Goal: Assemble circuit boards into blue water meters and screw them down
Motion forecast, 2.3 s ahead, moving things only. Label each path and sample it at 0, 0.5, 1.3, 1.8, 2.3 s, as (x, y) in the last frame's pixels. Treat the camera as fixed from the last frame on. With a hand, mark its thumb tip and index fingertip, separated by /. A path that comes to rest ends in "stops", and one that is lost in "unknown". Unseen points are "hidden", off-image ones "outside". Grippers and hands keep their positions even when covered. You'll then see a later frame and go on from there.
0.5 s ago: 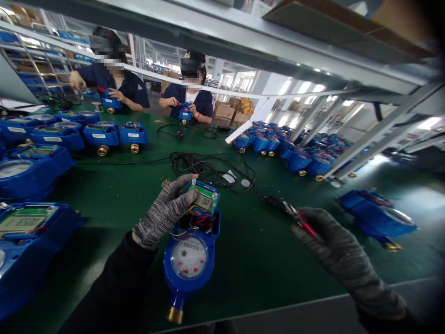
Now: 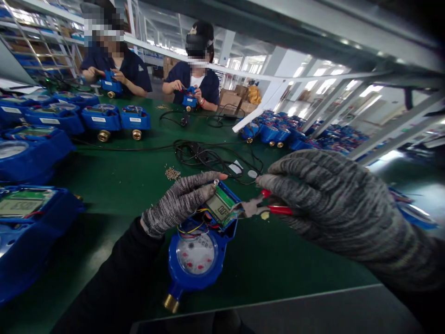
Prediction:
red-handled cutting pliers: (263, 207) (248, 212) (245, 204) (242, 206) (241, 206)
LCD circuit board in blue holder: (222, 204) (215, 199) stops
left hand: (216, 188)/(225, 176) (214, 186)/(219, 175) stops
right hand: (278, 203)/(262, 181) (264, 212)/(246, 184) (251, 187)/(243, 174) (265, 190)/(240, 175) (267, 197)/(237, 175)

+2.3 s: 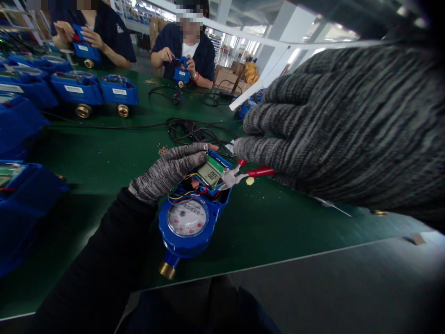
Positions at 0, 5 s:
right hand: (281, 148)/(238, 140) (257, 159)/(236, 138)

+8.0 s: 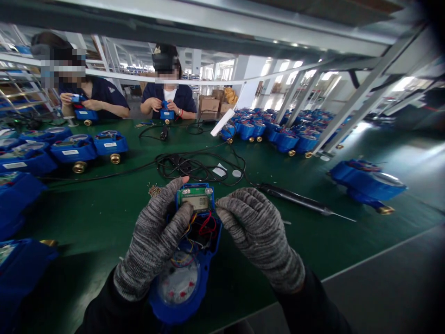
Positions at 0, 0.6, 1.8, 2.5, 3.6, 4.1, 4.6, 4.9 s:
LCD circuit board in blue holder: (195, 199) (189, 198) (178, 203) (181, 204) (175, 203) (176, 206) (178, 207) (180, 206)
left hand: (192, 205)/(186, 179) (185, 204)/(160, 177) (185, 198)/(185, 197) (190, 205)/(189, 199) (183, 201)/(183, 204) (186, 201)/(182, 199) (179, 212)/(175, 203) (181, 212)/(185, 203)
right hand: (222, 210)/(218, 205) (214, 201)/(212, 206) (212, 210)/(210, 209) (209, 203)/(210, 204) (209, 203)/(201, 198) (206, 205)/(204, 204) (198, 204)/(192, 202) (195, 206)/(185, 206)

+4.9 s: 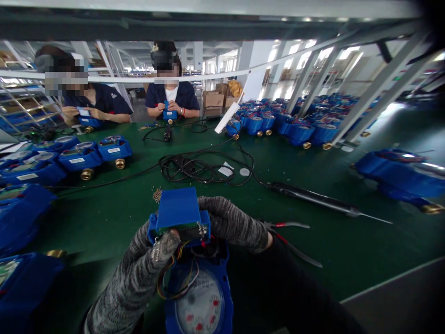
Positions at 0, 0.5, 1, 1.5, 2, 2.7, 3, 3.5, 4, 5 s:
LCD circuit board in blue holder: (179, 217) (165, 215) (170, 216) (174, 214) (177, 213) (178, 212) (177, 213) (176, 211) (168, 217) (169, 214)
left hand: (178, 227)/(184, 212) (166, 221)/(165, 206) (177, 226)/(174, 213) (181, 229)/(176, 210) (181, 228)/(178, 217) (181, 231)/(176, 213) (180, 229)/(177, 215) (182, 227)/(179, 213) (171, 219)/(175, 207) (172, 227)/(168, 211)
right hand: (194, 218)/(186, 216) (199, 233)/(200, 229) (202, 245)/(199, 247) (209, 230)/(206, 229) (208, 225)/(205, 217) (204, 224)/(203, 226) (207, 225)/(203, 227) (206, 221)/(215, 234) (210, 229)/(209, 225) (205, 241)/(191, 229)

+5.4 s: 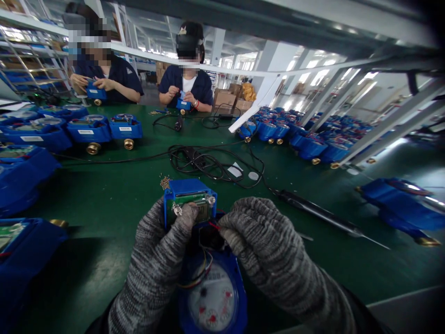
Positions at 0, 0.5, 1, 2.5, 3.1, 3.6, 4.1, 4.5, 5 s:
LCD circuit board in blue holder: (190, 203) (194, 205) (193, 209) (188, 211) (196, 215) (191, 217) (192, 219) (195, 217) (202, 220)
blue water meter with open housing: (211, 289) (211, 289) (211, 289) (211, 289) (211, 289) (211, 289) (219, 281) (219, 282) (232, 291)
left hand: (201, 206)/(200, 196) (205, 205)/(205, 197) (197, 207)/(198, 200) (190, 199)/(193, 191) unknown
right hand: (233, 230)/(224, 226) (231, 234)/(228, 228) (225, 213)/(226, 217) (221, 210)/(217, 211) (220, 220)/(215, 219) (236, 228)/(241, 209) (239, 237)/(241, 228) (241, 243)/(242, 231) (237, 234)/(233, 219)

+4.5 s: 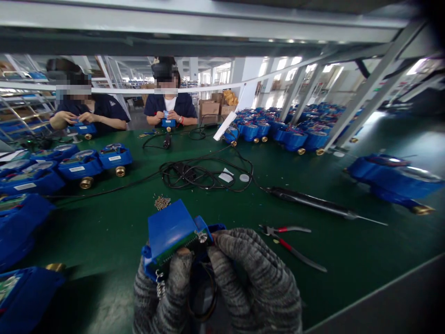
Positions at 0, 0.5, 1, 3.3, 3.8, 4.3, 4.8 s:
LCD circuit board in blue holder: (176, 237) (185, 237) (199, 231) (216, 234) (238, 230) (240, 234) (238, 222)
blue water meter with open housing: (204, 297) (218, 304) (217, 312) (207, 333) (230, 326) (246, 305) (234, 305)
left hand: (190, 249)/(200, 235) (186, 253)/(184, 232) (206, 254)/(204, 224) (203, 272)/(215, 245) (193, 265)/(185, 234) (211, 274)/(185, 250) (208, 245)/(213, 232)
right hand: (220, 253)/(217, 242) (217, 245)/(211, 231) (228, 244)/(220, 227) (234, 247)/(224, 224) (254, 246)/(241, 229) (258, 242)/(240, 226) (245, 233)/(236, 221)

